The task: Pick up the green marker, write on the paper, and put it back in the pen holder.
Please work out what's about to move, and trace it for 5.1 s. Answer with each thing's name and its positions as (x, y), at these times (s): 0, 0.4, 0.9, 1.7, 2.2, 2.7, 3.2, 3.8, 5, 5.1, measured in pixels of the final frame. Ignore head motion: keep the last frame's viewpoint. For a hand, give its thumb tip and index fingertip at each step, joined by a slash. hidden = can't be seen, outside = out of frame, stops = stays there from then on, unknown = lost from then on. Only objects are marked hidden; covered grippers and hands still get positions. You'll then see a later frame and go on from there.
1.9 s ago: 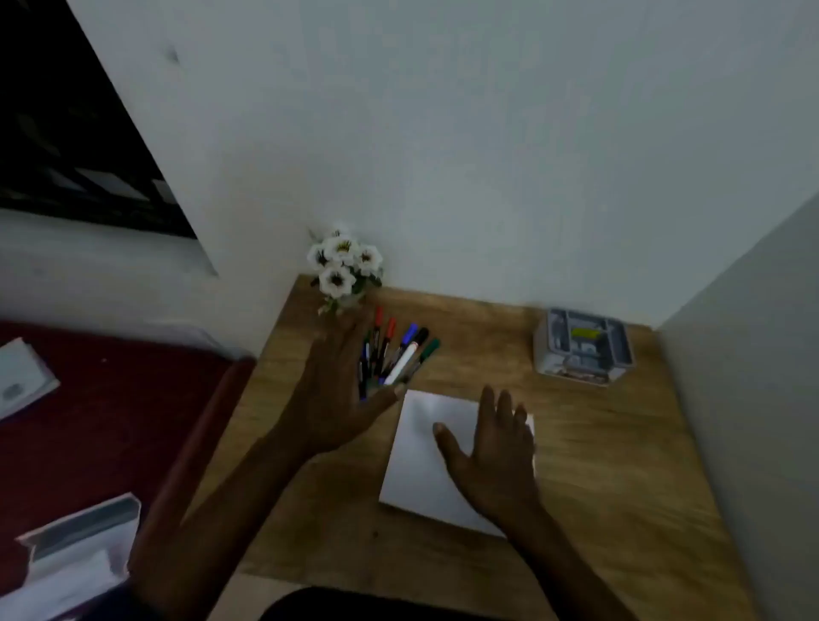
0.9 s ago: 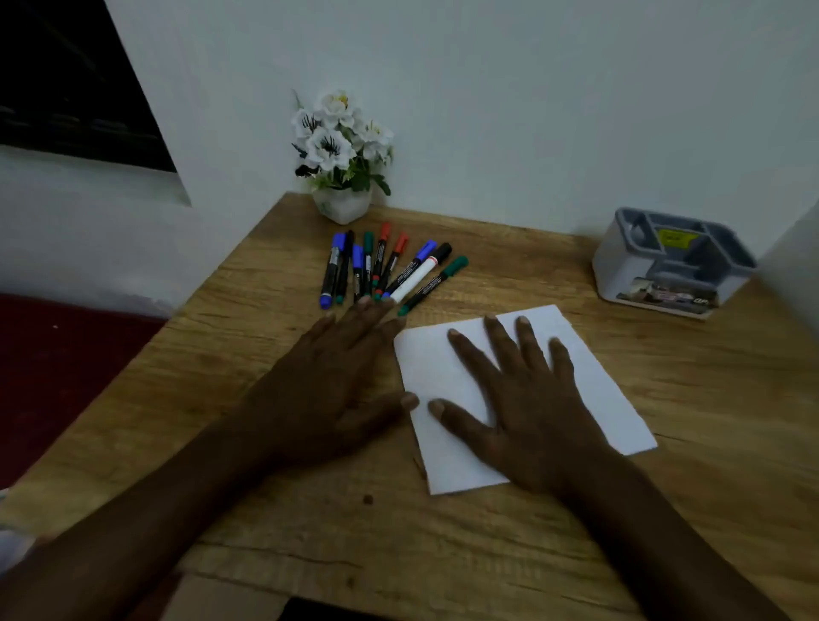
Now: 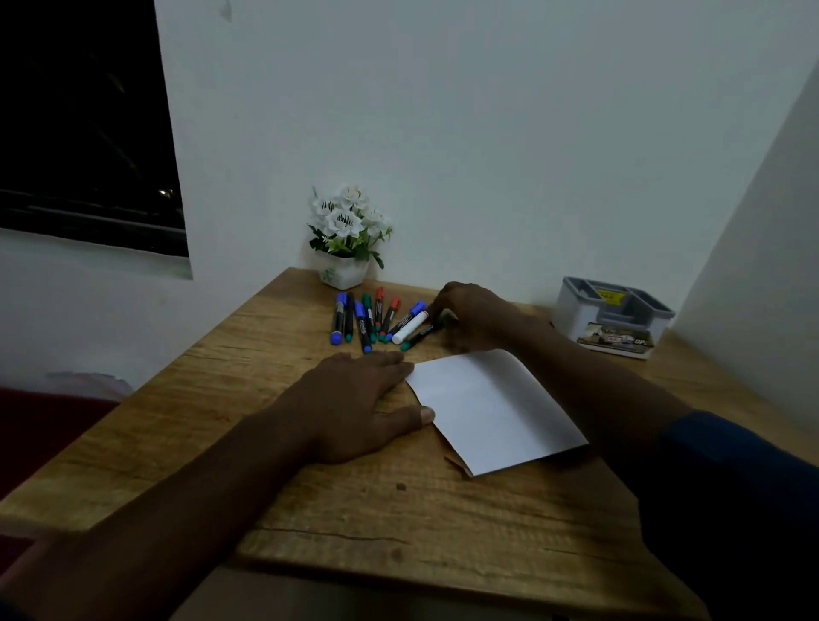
green marker: (424, 333) (434, 314) (465, 335) (453, 344) (468, 370) (456, 381) (474, 359) (441, 345) (448, 343) (455, 340)
white sheet of paper: (494, 407) (494, 407) (494, 407) (494, 407) (526, 401) (500, 406) (490, 407) stops
green marker cap: (435, 328) (428, 334) (417, 345) (411, 363) (357, 356) (366, 367) stops
left hand: (432, 413)/(417, 363) (432, 411)/(418, 362) (427, 390)/(416, 337) (408, 366)/(431, 342) (389, 352)/(383, 347) (401, 378)/(361, 325) (380, 372)/(343, 318) stops
right hand: (450, 332)/(432, 317) (452, 311)/(447, 304) (448, 333)/(438, 341) (443, 334)/(437, 351) (441, 355)/(439, 345) (420, 378)/(413, 364) (421, 349)/(406, 358) (388, 370)/(399, 377) (399, 370)/(405, 377) (406, 365)/(407, 370)

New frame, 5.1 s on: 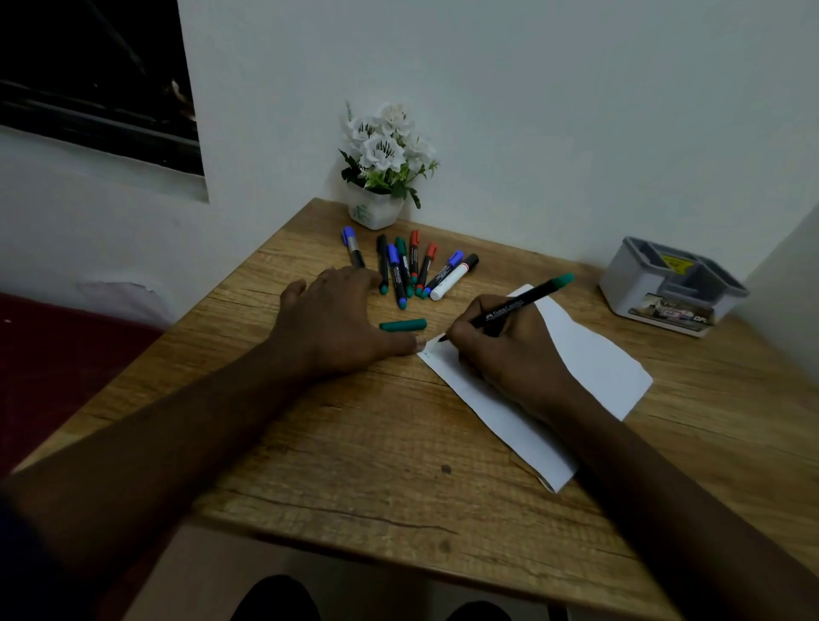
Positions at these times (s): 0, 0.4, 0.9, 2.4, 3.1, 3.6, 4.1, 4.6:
green marker: (507, 307) (502, 309) (501, 307) (505, 298) (533, 301) (527, 303) (496, 310) (510, 299)
green marker cap: (402, 325) (402, 325) (402, 325) (402, 325) (401, 322) (416, 307) (434, 327) (444, 313)
left hand: (427, 336)/(381, 272) (428, 337)/(382, 271) (427, 337)/(383, 273) (427, 336)/(383, 272) (413, 321)/(411, 307) (418, 312)/(424, 295) (430, 330)/(437, 324) (442, 321)/(443, 304)
right hand: (449, 329)/(451, 336) (445, 335)/(449, 344) (445, 335)/(447, 342) (455, 326)/(451, 332) (490, 296)/(479, 300) (479, 300)/(470, 308) (452, 309)/(453, 325) (460, 298)/(459, 310)

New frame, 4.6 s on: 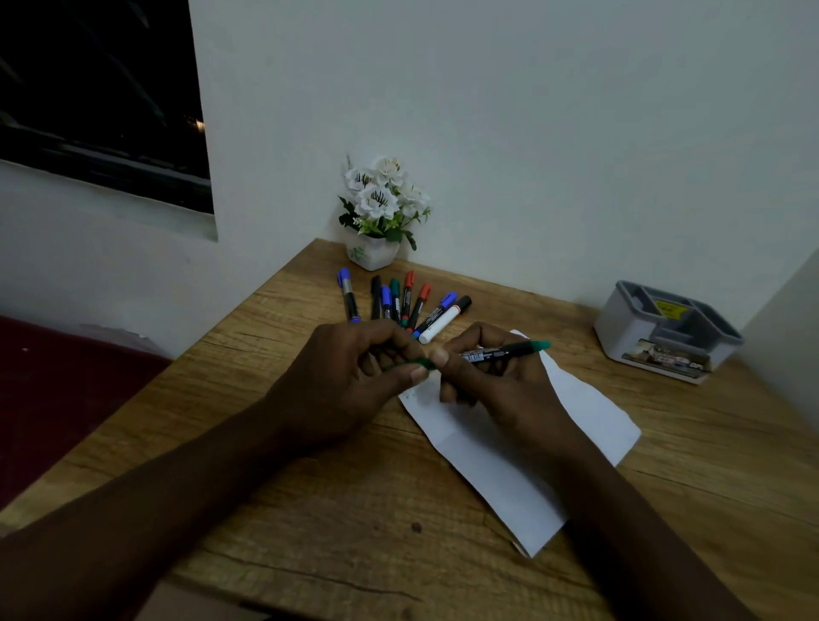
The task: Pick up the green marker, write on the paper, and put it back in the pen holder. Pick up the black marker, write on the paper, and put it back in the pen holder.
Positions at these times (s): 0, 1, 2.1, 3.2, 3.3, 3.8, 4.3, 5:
green marker: (484, 355) (685, 270) (645, 276) stops
white-barrelled black marker: (444, 320) (444, 320) (444, 320) (480, 282) (506, 283) (476, 343) (474, 343) (488, 346)
green marker cap: (421, 365) (715, 235) (648, 270) stops
black marker cap: (463, 303) (463, 303) (463, 303) (466, 311) (466, 312) (425, 362) (425, 358) (419, 364)
left hand: (421, 372)/(423, 354) (429, 405)/(434, 366) (431, 403)/(436, 355) (429, 404)/(437, 350) (426, 398)/(431, 345) (434, 383)/(442, 330) (447, 364)/(455, 346) (433, 373)/(456, 339)
right hand: (437, 350)/(438, 362) (671, 275)/(745, 218) (541, 296)/(536, 256) (481, 296)/(475, 281) (485, 297)/(493, 286) (465, 340)/(452, 349) (469, 333)/(451, 350) (477, 333)/(468, 358)

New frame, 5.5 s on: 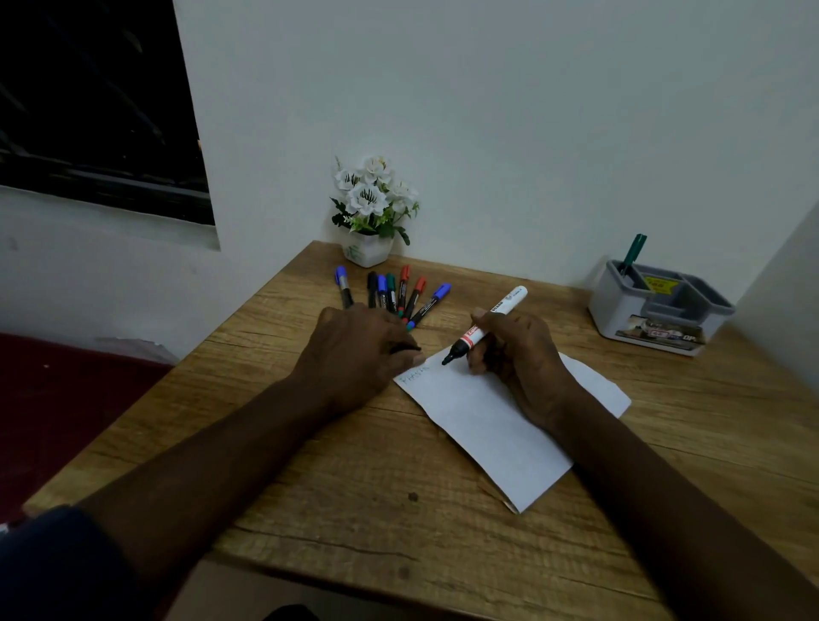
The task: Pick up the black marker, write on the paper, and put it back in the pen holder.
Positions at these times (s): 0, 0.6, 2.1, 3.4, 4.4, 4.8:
white-barrelled black marker: (486, 324) (500, 329) (480, 339) (480, 337) (481, 332) (484, 331)
left hand: (423, 351)/(417, 343) (430, 373)/(413, 326) (426, 381)/(414, 326) stops
right hand: (474, 311)/(470, 336) (459, 327)/(462, 332) (442, 358)/(445, 360) (446, 352)/(447, 353) (449, 347)/(452, 350) (450, 345)/(455, 352)

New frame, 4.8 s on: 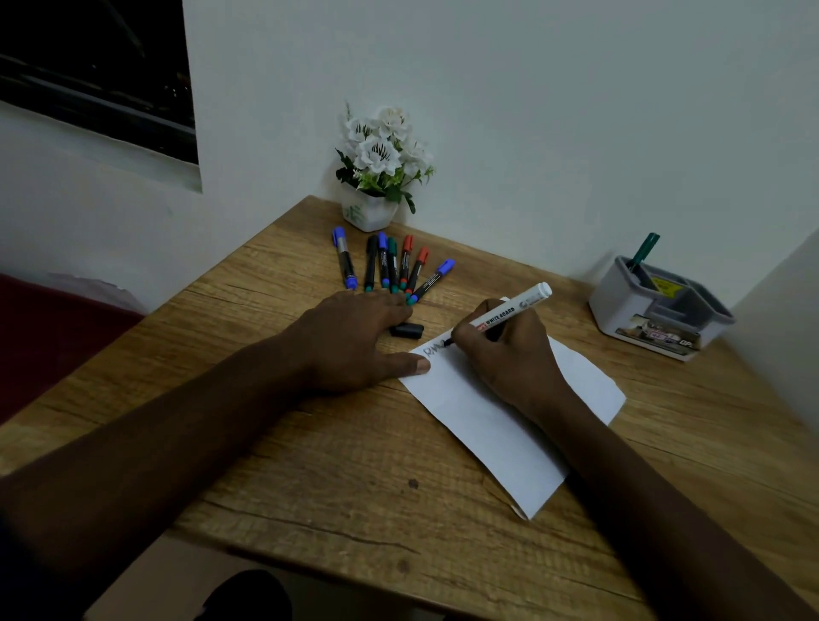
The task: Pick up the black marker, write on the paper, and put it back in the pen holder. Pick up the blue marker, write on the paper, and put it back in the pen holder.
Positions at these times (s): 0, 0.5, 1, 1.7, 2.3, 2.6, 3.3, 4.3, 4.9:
white-barrelled black marker: (499, 315) (507, 313) (521, 309) (492, 316) (483, 306) (486, 306) (590, 286) (643, 257) (646, 264)
black marker cap: (407, 330) (407, 330) (407, 330) (419, 307) (420, 301) (420, 304) (573, 238) (647, 252) (648, 257)
left hand: (430, 361)/(418, 301) (428, 361)/(419, 300) (426, 358)/(418, 301) (413, 315)/(432, 293) (419, 313)/(426, 289) (420, 314)/(426, 295) (437, 358)/(441, 318) (440, 359)/(451, 327) (437, 358)/(449, 327)
right hand: (456, 325)/(460, 333) (462, 321)/(464, 329) (476, 310)/(473, 319) (473, 305)/(467, 312) (471, 297)/(468, 302) (473, 298)/(462, 304) (601, 267)/(580, 253) (631, 259)/(656, 241) (470, 269)/(442, 243)

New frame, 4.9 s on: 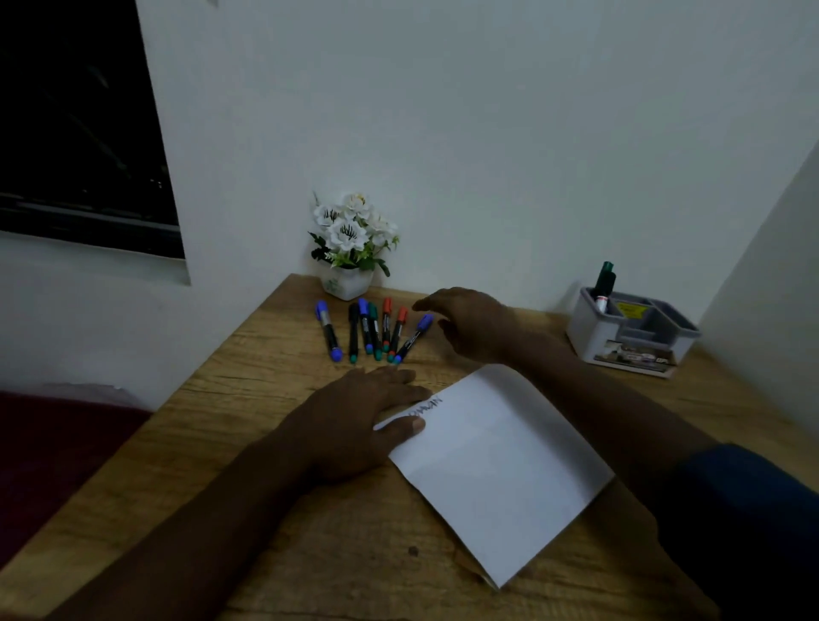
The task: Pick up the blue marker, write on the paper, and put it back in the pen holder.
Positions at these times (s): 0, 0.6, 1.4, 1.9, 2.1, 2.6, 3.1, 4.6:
slim blue marker: (412, 338) (449, 311) (457, 369) (459, 372) (460, 373) (480, 355) (498, 377) (474, 373)
blue marker cap: (424, 323) hidden hidden (418, 378) (419, 379) (376, 359) (361, 388) (378, 389)
left hand: (423, 417)/(431, 383) (423, 418)/(433, 382) (427, 390)/(431, 362) (422, 384)/(438, 372) (419, 381)/(440, 364) (394, 363)/(393, 347) (397, 384)/(390, 360) (413, 408)/(376, 336)
right hand: (445, 323)/(417, 302) (464, 318)/(461, 313) (433, 357)/(427, 383) (441, 354)/(437, 385) (440, 351)/(436, 384) (467, 337)/(464, 349) (457, 366)/(446, 371) (437, 395)/(439, 405)

